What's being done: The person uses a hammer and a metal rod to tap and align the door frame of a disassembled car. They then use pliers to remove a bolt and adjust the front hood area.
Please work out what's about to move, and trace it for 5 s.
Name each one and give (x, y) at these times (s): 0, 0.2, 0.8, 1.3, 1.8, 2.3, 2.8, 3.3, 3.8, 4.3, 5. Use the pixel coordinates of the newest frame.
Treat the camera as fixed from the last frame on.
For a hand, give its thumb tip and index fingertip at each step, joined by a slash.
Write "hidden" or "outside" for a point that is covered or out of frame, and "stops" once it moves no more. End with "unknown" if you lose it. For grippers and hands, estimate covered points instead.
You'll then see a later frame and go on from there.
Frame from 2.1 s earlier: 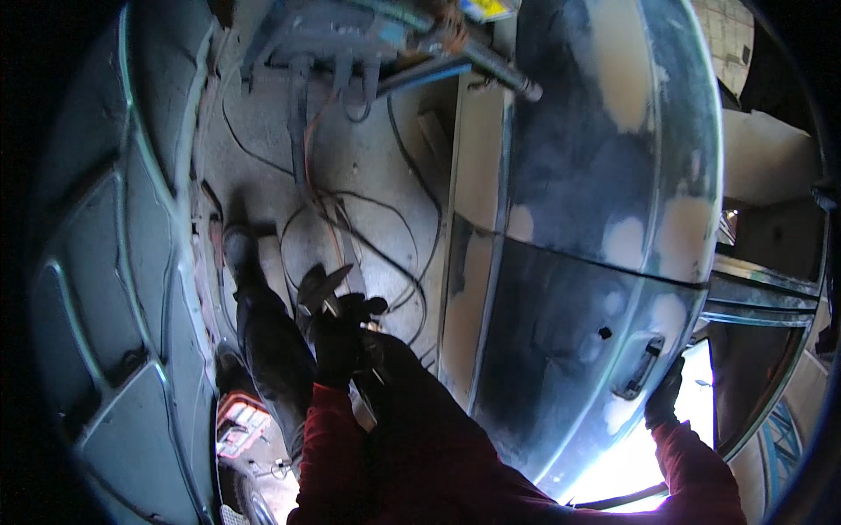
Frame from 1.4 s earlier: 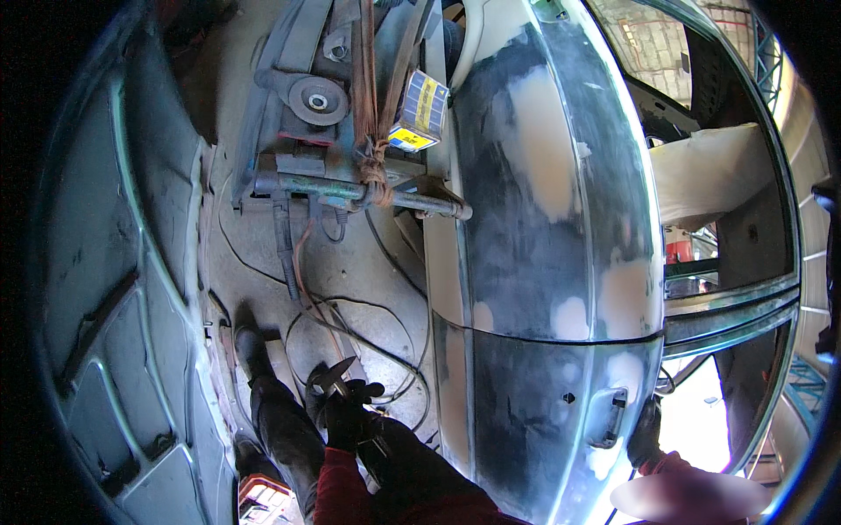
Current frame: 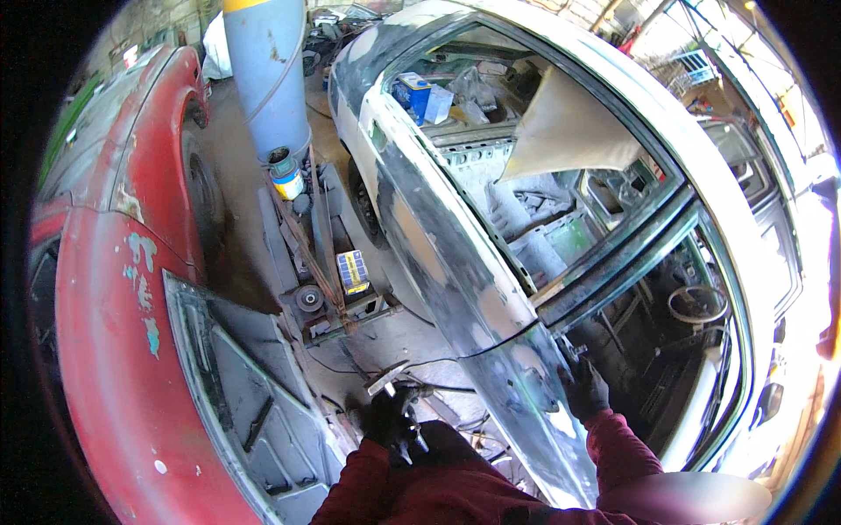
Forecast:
metal-handled pick hammer: (399, 407) (400, 400) (326, 355) (257, 317) (239, 310) (244, 321) (258, 343) (259, 325) (303, 312) (417, 392) (440, 326)
left hand: (417, 404)/(419, 396) (415, 391)/(419, 379) (336, 338)/(338, 340) (272, 331)/(277, 312) (254, 328)/(259, 310) (256, 307)/(263, 315) (268, 328)/(275, 340) (273, 344)/(276, 322) (321, 310)/(327, 311) (444, 391)/(446, 391) (463, 320)/(467, 322)
right hand: (560, 372)/(574, 363) (561, 373)/(570, 355) (571, 372)/(588, 355) (448, 235)/(468, 206) (418, 164)/(444, 148) (400, 145)/(429, 126) (405, 142)/(432, 124) (397, 156)/(417, 138) (336, 340)/(343, 322) (438, 414)/(443, 392) (570, 403)/(587, 396)

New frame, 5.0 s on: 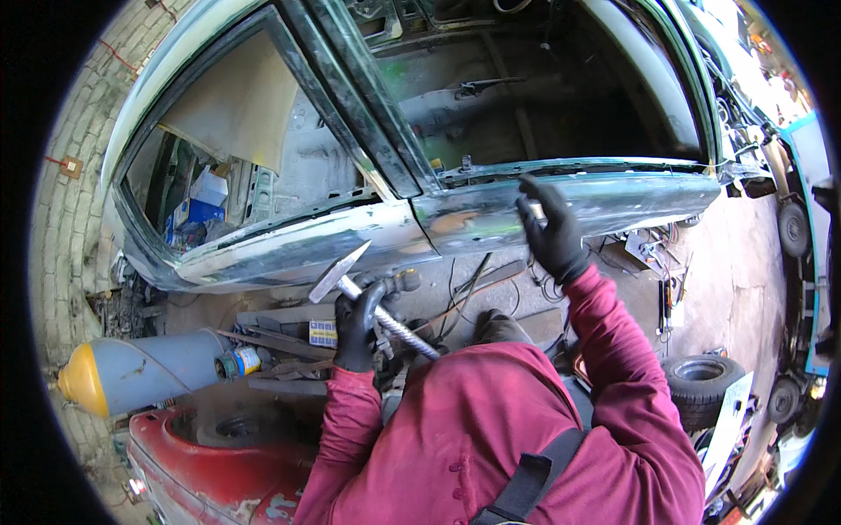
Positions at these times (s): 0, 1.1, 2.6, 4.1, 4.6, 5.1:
metal-handled pick hammer: (374, 310) (360, 319) (322, 343) (450, 337) (452, 324) (474, 294)
sanded green front car door: (578, 184) (570, 192) (595, 282) (633, 337) stops
black and yellow screwdriver: (398, 282) (367, 286) (349, 324) (486, 308) (479, 308) (458, 316)
metal locking pliers: hidden hidden hidden (442, 354) (447, 351) (432, 337)
left hand: (377, 285)/(383, 279) (357, 294)/(353, 287) (333, 320)/(336, 313) (464, 312)/(474, 303) (463, 313)/(467, 306) (446, 299)/(448, 313)
right hand: (519, 206)/(523, 182) (558, 154)/(567, 151) (434, 347)/(452, 317) (471, 341)/(464, 348) (462, 352)/(464, 349) (472, 320)/(472, 328)

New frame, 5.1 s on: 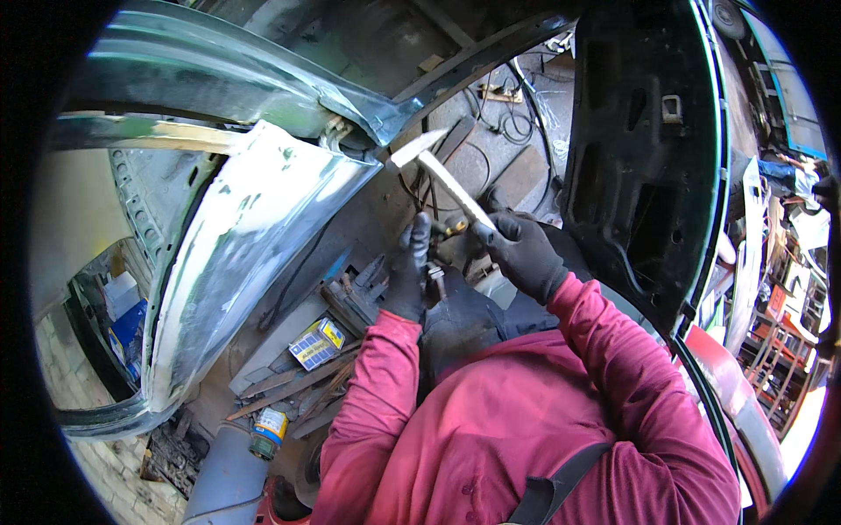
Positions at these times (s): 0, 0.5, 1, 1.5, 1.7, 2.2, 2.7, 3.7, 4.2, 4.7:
metal-handled pick hammer: (456, 192) (434, 131) (403, 130) (397, 135) (404, 137) (407, 135) (416, 147) (401, 156) (419, 149) (425, 229)
black and yellow screwdriver: (451, 230) (436, 275) (449, 259) (451, 252) (453, 252) (455, 251) (453, 252) (433, 272) (436, 269) hidden
metal locking pliers: (435, 278) (428, 318) (441, 303) (445, 298) (446, 299) (446, 298) (442, 304) (424, 318) (428, 315) (429, 300)
left hand: (422, 220)/(434, 233) (426, 281)/(428, 276) (435, 266)/(438, 262) (437, 259)/(440, 254) (438, 260)/(444, 254) (437, 260)/(444, 253) (434, 259)/(443, 256) (420, 274)/(427, 278) (423, 268)/(431, 272) (423, 246)/(427, 252)
right hand: (476, 230)/(480, 237) (451, 164)/(451, 136) (430, 163)/(421, 126) (434, 170)/(425, 132) (434, 171)/(424, 135) (436, 171)/(430, 137) (440, 184)/(436, 150) (417, 169)/(411, 187) (430, 172)/(428, 177) (454, 251)/(449, 237)

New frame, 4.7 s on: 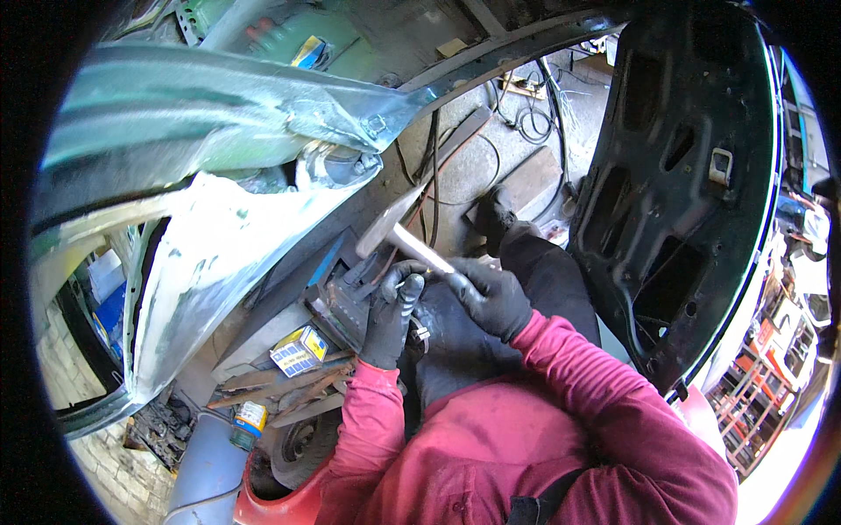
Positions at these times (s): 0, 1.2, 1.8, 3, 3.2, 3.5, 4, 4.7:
metal-handled pick hammer: (423, 253) (397, 333) (397, 327) (409, 334) (423, 338) (415, 339) (350, 358) (350, 365)
sanded green front car door: (703, 203) (703, 203) (703, 203) (703, 203) (703, 203) (703, 203) (703, 203) (694, 132)
metal locking pliers: (419, 332) (404, 361) (403, 356) (414, 364) (421, 369) (416, 370) (361, 390) (362, 392)
small metal bolt: hidden (379, 125) (376, 127) (416, 219) (417, 283) hidden hidden hidden
left hand: (419, 275)/(423, 275) (397, 306)/(407, 290) (396, 300)/(409, 285) (406, 305)/(420, 282) (414, 307)/(434, 288) (409, 315)/(432, 295) (329, 328)/(347, 314) (326, 343)/(343, 326)
right hand: (452, 283)/(449, 264) (400, 126)/(392, 110) (389, 123)/(387, 120) (437, 220)/(430, 221) (441, 289)/(435, 277) (455, 327)/(461, 274) (577, 373)/(598, 346) (549, 375)/(587, 343)

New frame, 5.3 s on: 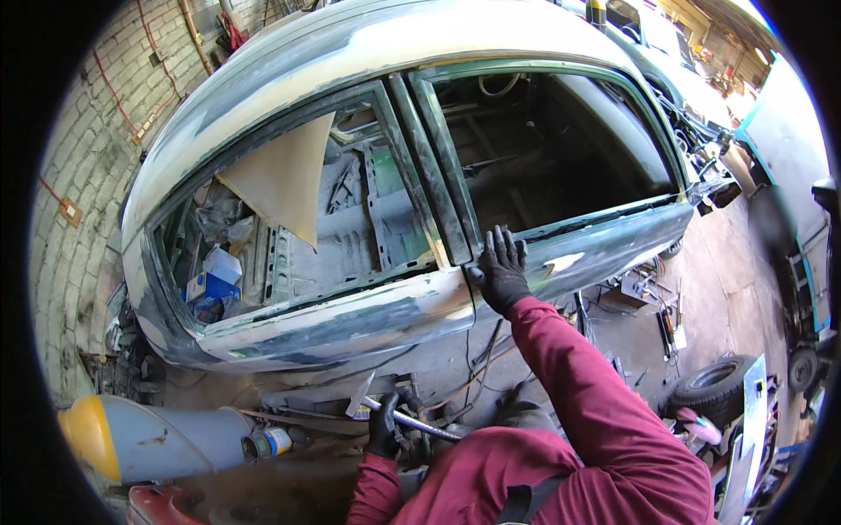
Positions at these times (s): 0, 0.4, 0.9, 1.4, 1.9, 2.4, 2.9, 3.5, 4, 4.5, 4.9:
metal-handled pick hammer: (398, 417) (405, 409) (404, 411) (405, 408) (410, 400) (398, 398) (425, 390) (478, 406) (476, 413) (472, 405) (468, 396)
black and yellow screwdriver: (409, 395) (419, 391) (410, 390) (417, 393) (422, 387) (412, 385) (435, 393) (464, 402) (462, 407) (458, 396) (456, 387)
metal locking pliers: (412, 431) (409, 432) (405, 434) (405, 431) (409, 425) hidden hidden (497, 416) (499, 420) (494, 414) (488, 410)
left hand: (393, 394)/(407, 394) (402, 385)/(417, 383) (399, 389)/(412, 388) (398, 381)/(413, 380) (405, 375)/(420, 373) (392, 375)/(405, 372) (397, 374)/(405, 372) (470, 407)/(450, 401) (458, 410)/(462, 411) (435, 401)/(451, 398) (433, 389)/(446, 389)
right hand: (472, 269)/(491, 233) (468, 274)/(489, 234) (488, 351)/(493, 313) (555, 416)/(569, 408) (538, 407)/(550, 398) (572, 306)/(576, 290) (557, 211)/(553, 208) (541, 275)/(541, 278) (506, 274)/(500, 283) (574, 248)/(575, 250) (567, 260)/(571, 262)

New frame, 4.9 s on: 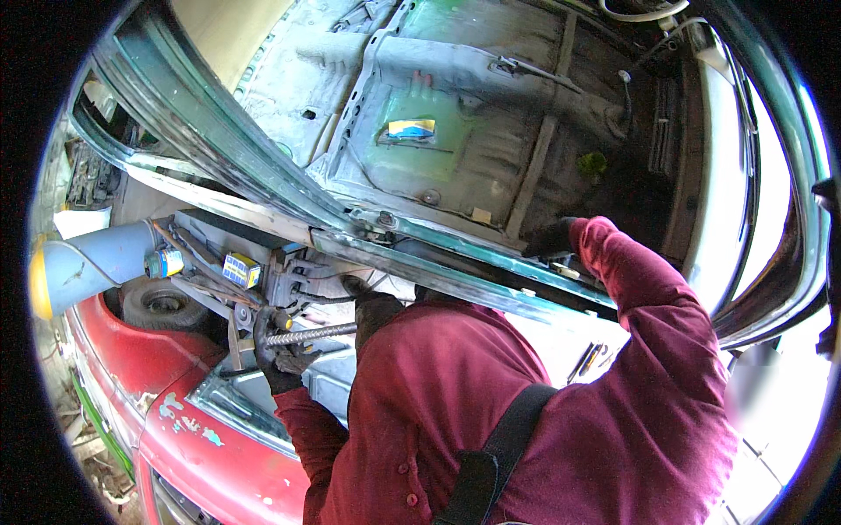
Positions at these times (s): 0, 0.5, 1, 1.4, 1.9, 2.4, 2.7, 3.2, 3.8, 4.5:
metal-handled pick hammer: (289, 337) (288, 339) (289, 335) (268, 329) (218, 314) (219, 297) (243, 312) (276, 332) (312, 342) (313, 324)
sanded green front car door: (486, 276) (486, 276) (514, 265) (518, 270) (523, 318) (516, 386) (502, 414) (504, 427) (515, 415) (515, 415)
black and yellow screwdriver: (284, 322) (281, 324) (286, 319) (267, 314) (222, 295) (231, 287) (258, 310) (297, 335) (338, 349) (353, 315)
metal locking pliers: (297, 362) (294, 363) (299, 356) (277, 352) hidden hidden hidden (255, 343) (288, 349) (293, 348)
left hand: (261, 313)/(273, 319) (270, 315)/(276, 321) (263, 317)/(277, 326) (243, 306)/(253, 313) (205, 288)/(214, 284) (218, 272)/(229, 271) (249, 296)/(262, 299) (291, 325)/(306, 328) (330, 341)/(346, 341) (329, 321)/(346, 300)
right hand: (521, 256)/(531, 257) (544, 257)/(555, 261) (560, 245)/(568, 248) (556, 245)/(562, 239) (472, 257)/(486, 249) (417, 351)/(425, 344) (427, 412)/(441, 404) (440, 474)/(456, 474) (353, 422)/(371, 405) (347, 323)/(364, 299)

